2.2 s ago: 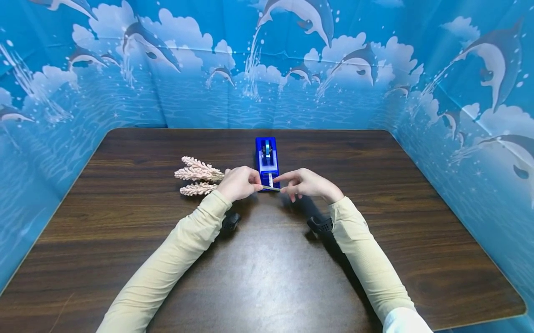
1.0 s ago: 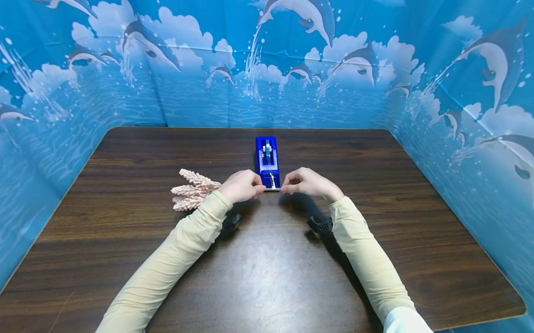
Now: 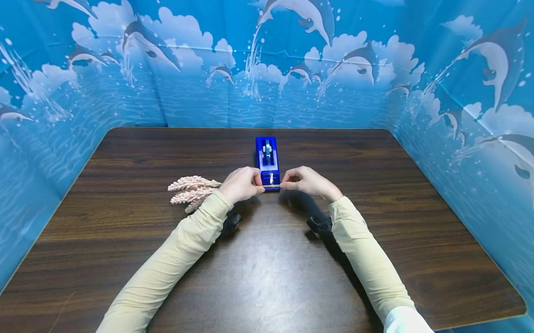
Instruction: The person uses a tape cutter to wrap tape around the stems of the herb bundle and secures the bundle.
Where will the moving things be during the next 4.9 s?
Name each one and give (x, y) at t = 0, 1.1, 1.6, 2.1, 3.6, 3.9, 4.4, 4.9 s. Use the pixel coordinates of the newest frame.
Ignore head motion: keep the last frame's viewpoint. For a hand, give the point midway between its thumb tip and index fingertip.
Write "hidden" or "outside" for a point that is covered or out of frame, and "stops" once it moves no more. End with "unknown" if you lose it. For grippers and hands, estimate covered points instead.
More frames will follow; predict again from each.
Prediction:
left hand: (255, 189) (258, 187) (255, 185) (255, 183) (254, 182) stops
right hand: (276, 188) (277, 186) (277, 184) (277, 182) stops

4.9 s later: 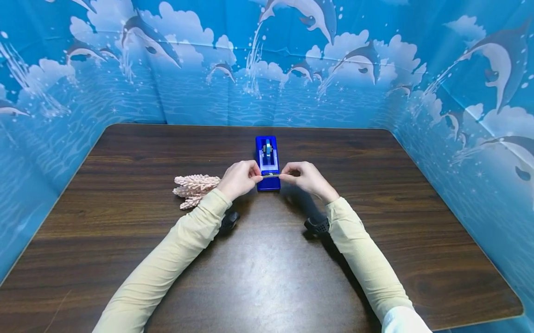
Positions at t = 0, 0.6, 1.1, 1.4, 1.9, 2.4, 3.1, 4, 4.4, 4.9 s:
pale pink flowering herb bundle: (207, 187) (206, 188) (206, 188) (206, 188) (206, 191) (202, 190) (194, 179) (204, 156) (209, 153) (232, 141)
left hand: (254, 177) (254, 182) (253, 180) (253, 179) (253, 182) (253, 184) (248, 180) (246, 175) (247, 173) (247, 166)
right hand: (275, 178) (274, 179) (273, 179) (273, 179) (274, 183) (273, 185) (266, 178) (260, 179) (256, 178) (248, 179)

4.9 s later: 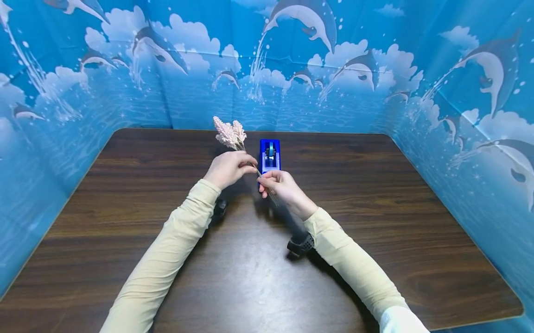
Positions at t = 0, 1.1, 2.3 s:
pale pink flowering herb bundle: (237, 143) (232, 133) (227, 153)
left hand: (251, 167) (227, 154) (224, 168)
right hand: (252, 180) (218, 181) (217, 201)

